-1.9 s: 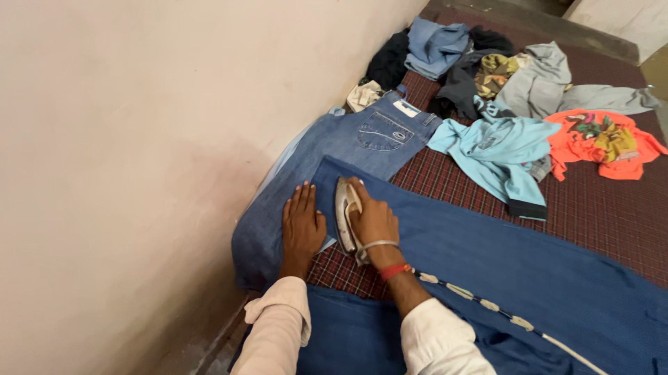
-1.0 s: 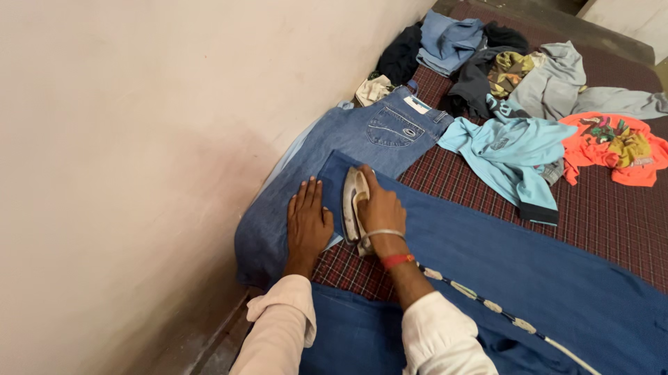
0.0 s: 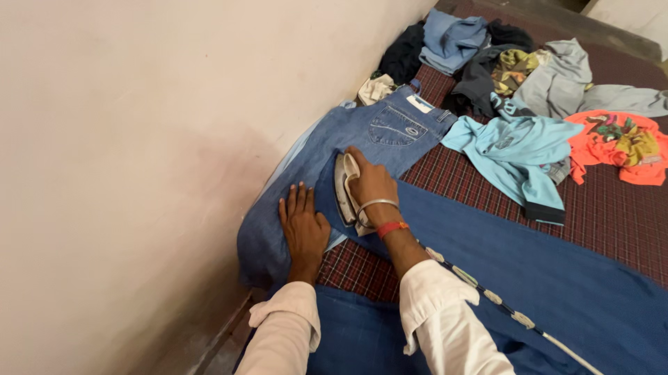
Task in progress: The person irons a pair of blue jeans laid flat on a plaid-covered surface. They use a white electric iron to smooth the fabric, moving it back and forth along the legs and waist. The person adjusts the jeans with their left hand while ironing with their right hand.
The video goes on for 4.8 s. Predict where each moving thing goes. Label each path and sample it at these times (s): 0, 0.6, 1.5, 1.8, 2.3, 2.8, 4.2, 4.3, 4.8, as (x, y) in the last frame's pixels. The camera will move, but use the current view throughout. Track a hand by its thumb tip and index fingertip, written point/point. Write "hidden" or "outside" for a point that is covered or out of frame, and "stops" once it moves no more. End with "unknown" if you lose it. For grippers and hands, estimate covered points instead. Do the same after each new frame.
white electric iron: (351, 193) (344, 205) (382, 263) (374, 253) (429, 275) (416, 253) (386, 202) stops
right hand: (356, 176)/(349, 145) (348, 194)/(338, 160) (379, 255)/(366, 227) (372, 242)/(360, 213) (434, 270)/(415, 238) (419, 240)/(410, 211) (389, 192)/(386, 159) (388, 184)/(385, 152) (395, 188)/(387, 155)

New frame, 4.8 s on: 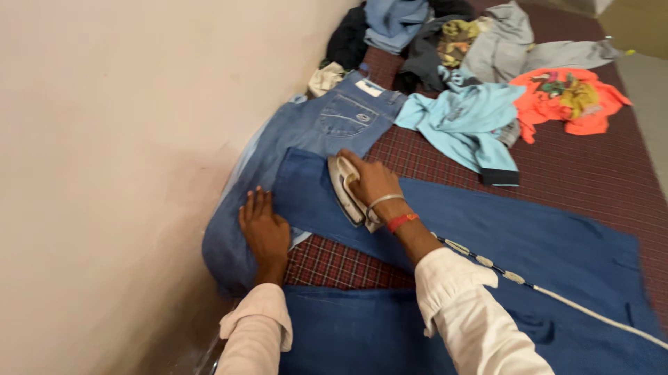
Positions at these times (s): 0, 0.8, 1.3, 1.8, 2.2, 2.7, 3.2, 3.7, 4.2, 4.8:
white electric iron: (350, 192) (398, 186) (438, 226) (436, 199) (457, 240) (483, 215) (493, 239) (526, 220) (541, 255) (559, 220)
left hand: (274, 214)/(267, 191) (273, 214)/(268, 192) (273, 213)/(270, 193) (273, 212)/(269, 191) (406, 240)/(399, 212) (408, 245)/(405, 218) stops
right hand: (354, 179)/(342, 148) (408, 173)/(402, 143) (446, 219)/(443, 181) (440, 188)/(442, 156) (463, 230)/(464, 195) (488, 196)/(495, 173) (503, 209)/(503, 196) (538, 192)/(541, 179) (554, 226)/(553, 210) (572, 195)/(576, 182)

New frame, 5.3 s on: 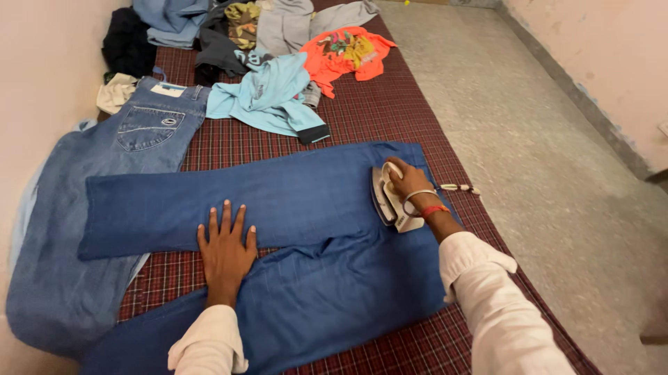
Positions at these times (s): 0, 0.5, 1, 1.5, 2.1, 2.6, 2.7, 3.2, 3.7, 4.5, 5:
white electric iron: (392, 197) (400, 260) (395, 253) (390, 221) (401, 275) (353, 262) (348, 261) (354, 285) (375, 313) (474, 337) (474, 337)
dark blue trousers: (303, 242) (303, 242) (303, 242) (303, 242) (303, 242) (303, 242) (303, 242) (303, 242) (303, 242) (303, 242) (316, 239)
left hand: (253, 228)/(241, 205) (260, 222)/(249, 205) (341, 254)/(341, 228) (340, 253)/(338, 224) (227, 299)/(212, 267) (213, 309)/(195, 276) (213, 310)/(196, 278) (215, 312)/(197, 280) (234, 338)/(224, 299) outside/(207, 352) outside
right hand: (389, 172)/(388, 158) (406, 243)/(402, 224) (403, 233)/(400, 220) (397, 198)/(395, 186) (401, 269)/(395, 242) (351, 262)/(336, 234) (345, 261)/(332, 236) (347, 289)/(334, 267) (382, 320)/(358, 293) (496, 326)/(479, 290) (466, 265)/(485, 267)

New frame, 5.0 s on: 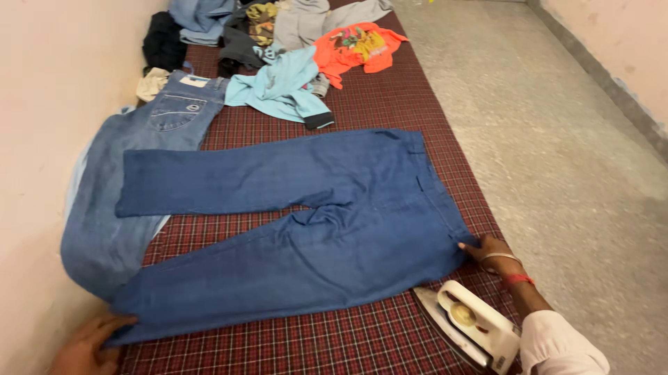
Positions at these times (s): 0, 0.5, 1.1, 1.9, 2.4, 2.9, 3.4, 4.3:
dark blue trousers: (308, 210) (287, 192) (280, 180) (287, 254) (299, 248) (297, 254) (294, 259) (295, 251)
left hand: (113, 348)/(132, 317) (60, 254)/(55, 249) (142, 184)/(113, 189) (113, 285)/(101, 280) (147, 250)/(143, 231) (124, 251)/(119, 248) (133, 238)/(119, 240) (114, 271)/(110, 283)
right hand: (458, 245)/(480, 248) (483, 168)/(485, 175) (417, 152)/(436, 161) (459, 220)/(466, 227) (433, 199)/(430, 186) (448, 171)/(453, 165) (436, 192)/(452, 177) (435, 189)/(452, 202)

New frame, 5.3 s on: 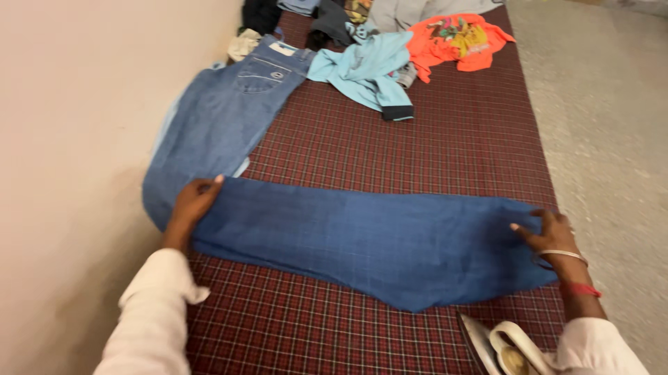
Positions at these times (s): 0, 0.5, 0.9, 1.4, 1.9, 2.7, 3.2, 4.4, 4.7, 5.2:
white electric iron: (505, 351) (505, 351) (505, 351) (505, 351) (505, 351) (505, 351) (516, 336) (458, 236) (492, 238) (497, 245)
left hand: (222, 179)/(213, 183) (212, 205)/(193, 202) (208, 236)/(196, 233) (194, 237)/(177, 226) (342, 247)/(340, 216) (240, 208)/(226, 187) (314, 221)/(312, 194) (332, 254)/(328, 217) stops
right hand: (510, 228)/(531, 210) (378, 304)/(376, 266) (374, 301)/(374, 285) (385, 303)/(388, 291) (362, 249)/(370, 219) (500, 322)/(529, 309) (530, 331)/(546, 324) (459, 220)/(469, 222) (503, 214)/(515, 224) (499, 221)/(503, 235)

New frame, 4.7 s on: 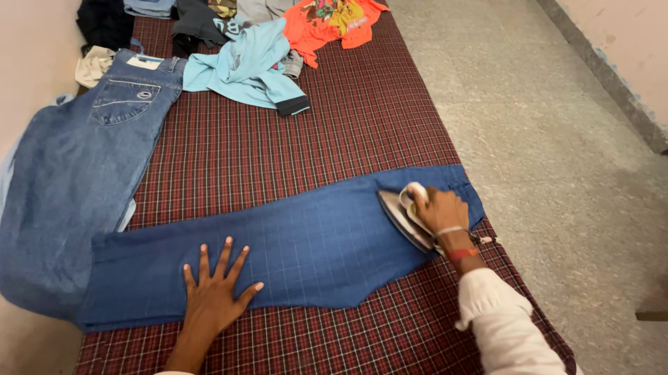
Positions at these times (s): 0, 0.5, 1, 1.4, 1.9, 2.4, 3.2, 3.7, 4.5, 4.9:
white electric iron: (409, 217) (416, 223) (420, 203) (430, 222) (432, 198) (450, 229) (440, 231) (423, 203) (419, 211) (419, 210)
left hand: (263, 284)/(246, 246) (260, 283)/(245, 248) (287, 283)/(281, 248) (288, 283)/(281, 249) (288, 281)/(281, 250) (286, 284)/(281, 250) (287, 284)/(280, 250) (286, 285)/(281, 250) (291, 281)/(285, 246) (269, 245)/(255, 213)
right hand: (412, 192)/(425, 197) (410, 199)/(418, 210) (422, 174)/(436, 183) (428, 191)/(445, 198) (432, 171)/(449, 179) (450, 203)/(469, 212) (437, 206)/(451, 213) (421, 174)/(434, 180) (417, 182)/(425, 195) (414, 179)/(417, 197)

